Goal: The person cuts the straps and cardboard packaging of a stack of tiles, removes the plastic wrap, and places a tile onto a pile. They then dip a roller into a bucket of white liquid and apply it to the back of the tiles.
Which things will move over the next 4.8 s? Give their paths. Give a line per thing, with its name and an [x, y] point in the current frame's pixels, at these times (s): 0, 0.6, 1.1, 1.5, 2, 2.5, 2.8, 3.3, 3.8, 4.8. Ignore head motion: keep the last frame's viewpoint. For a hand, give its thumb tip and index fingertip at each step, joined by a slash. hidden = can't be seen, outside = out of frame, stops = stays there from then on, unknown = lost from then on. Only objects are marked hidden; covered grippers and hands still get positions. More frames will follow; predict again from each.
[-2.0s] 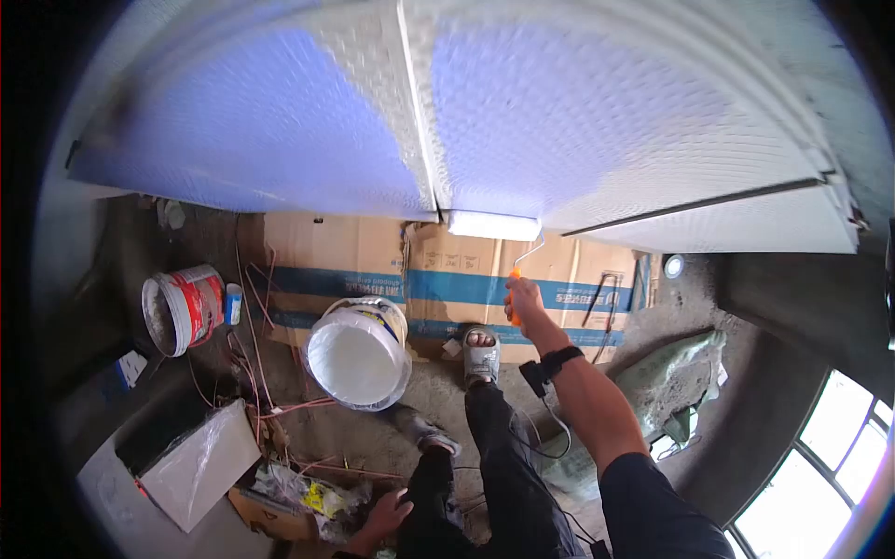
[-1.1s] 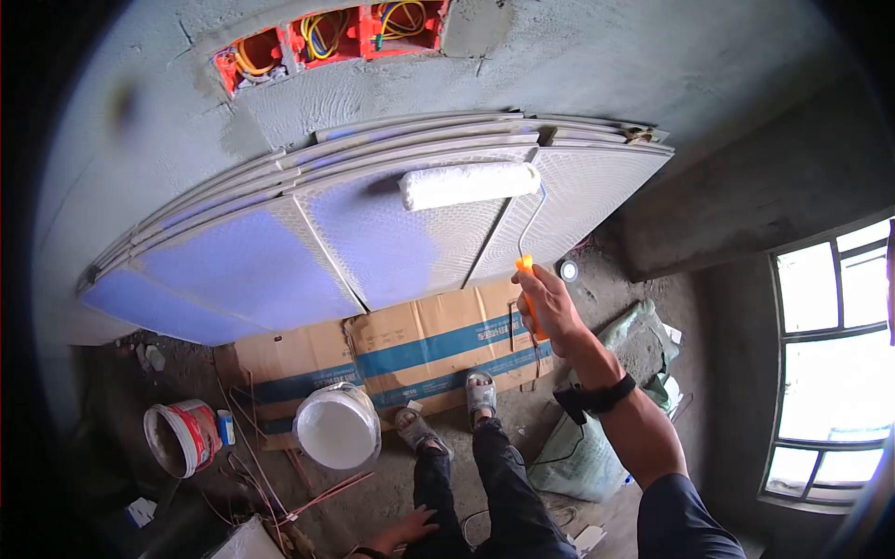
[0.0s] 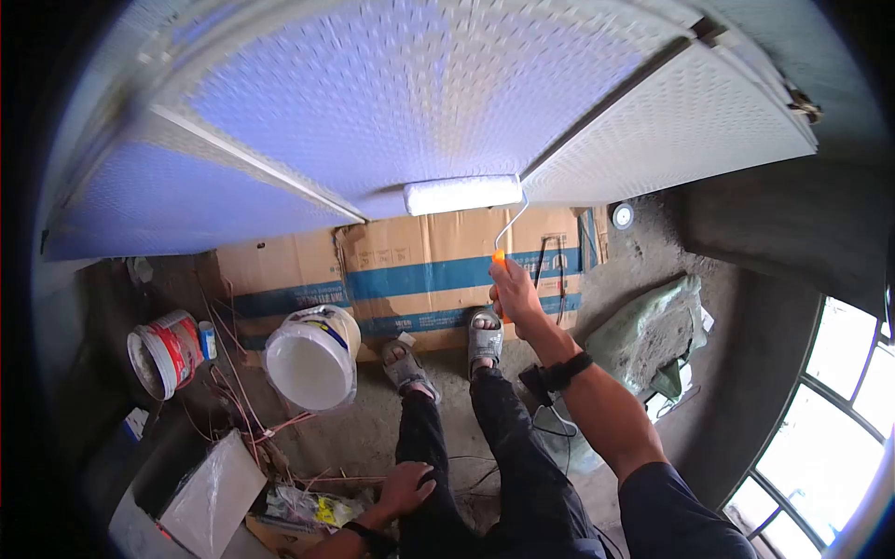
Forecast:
paint roller with orange handle: [464, 196] [456, 214] [454, 213] [444, 174] [403, 31] [423, 174] [427, 196] [656, 188] [769, 137] [553, 211]
left hand: [433, 485]/[429, 467] [422, 464]/[418, 452] [415, 463]/[413, 450] [415, 478]/[411, 464] [362, 492]/[357, 479] [382, 496]/[378, 483] [376, 489]/[372, 477] [376, 485]/[372, 471] [456, 490]/[445, 471] [487, 471]/[481, 461]
right hand: [494, 264]/[493, 277] [475, 255]/[474, 264] [473, 256]/[473, 265] [483, 281]/[482, 294] [501, 333]/[490, 340] [465, 286]/[462, 297] [459, 274]/[457, 284] [672, 353]/[655, 354] [777, 284]/[753, 286] [573, 256]/[570, 264]

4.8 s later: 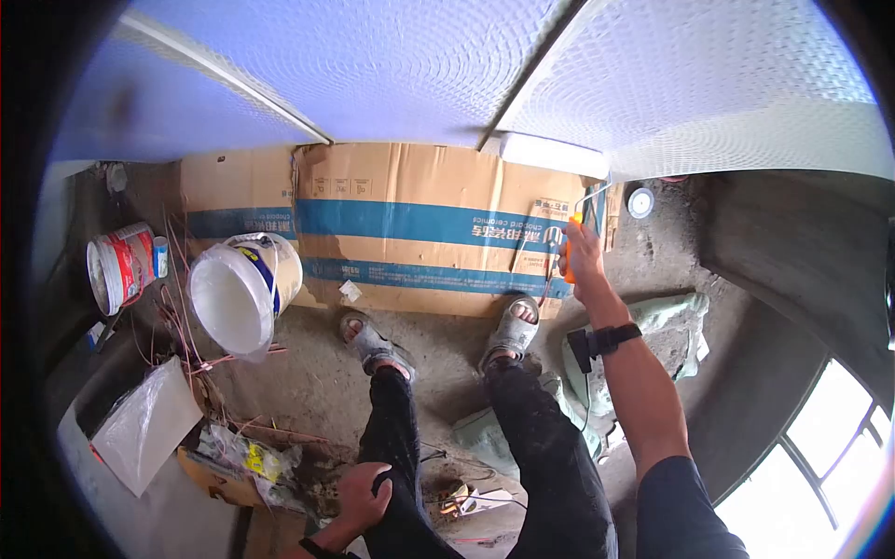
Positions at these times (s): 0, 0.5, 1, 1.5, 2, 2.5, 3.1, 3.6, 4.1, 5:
paint roller with orange handle: [555, 157] [537, 167] [720, 85] hidden hidden [745, 152] [604, 179] [645, 177] [861, 180] [739, 171]
left hand: [391, 484]/[387, 469] [385, 478]/[382, 464] [397, 481]/[395, 470] [390, 482]/[388, 470] [404, 481]/[401, 471] [411, 474]/[407, 466] [391, 466]/[388, 455] [398, 471]/[397, 461] [408, 489]/[403, 471] [444, 491]/[430, 470]
right hand: [571, 225]/[564, 235] [550, 219]/[546, 226] [734, 267]/[702, 271] unknown

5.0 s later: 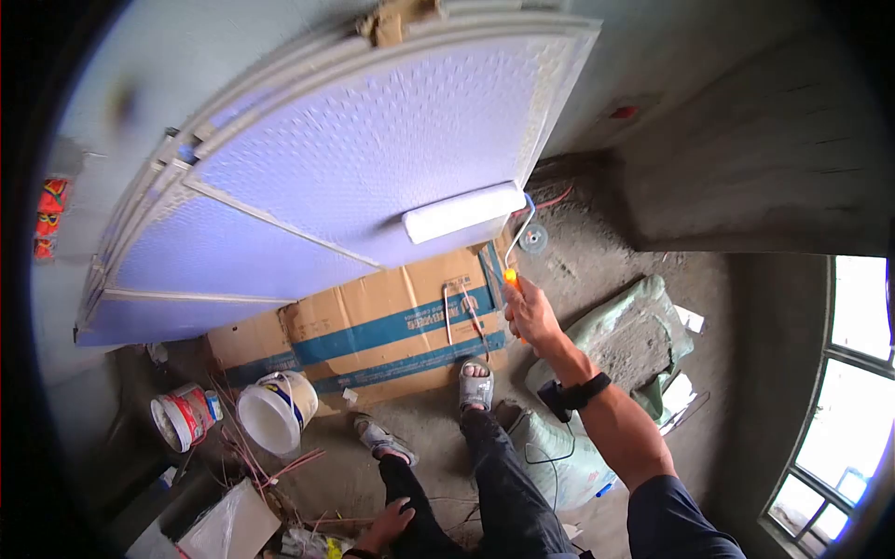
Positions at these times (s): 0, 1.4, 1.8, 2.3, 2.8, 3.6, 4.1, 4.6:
paint roller with orange handle: [464, 212] [452, 211] [384, 129] [225, 190] [342, 239] [414, 266] [365, 235] [392, 116]
left hand: [412, 510]/[406, 499] [378, 509]/[373, 500] [360, 509]/[358, 497] [346, 519]/[346, 511] [354, 517]/[355, 509] [362, 536]/[365, 537] [348, 526]/[347, 519] [347, 518]/[348, 513]
right hand: [505, 287]/[506, 297] [490, 288]/[494, 297] [481, 294]/[478, 305] [324, 361]/[342, 367] [389, 318]/[398, 328] [432, 296]/[433, 301] [408, 310]/[412, 324] [500, 307]/[494, 318]

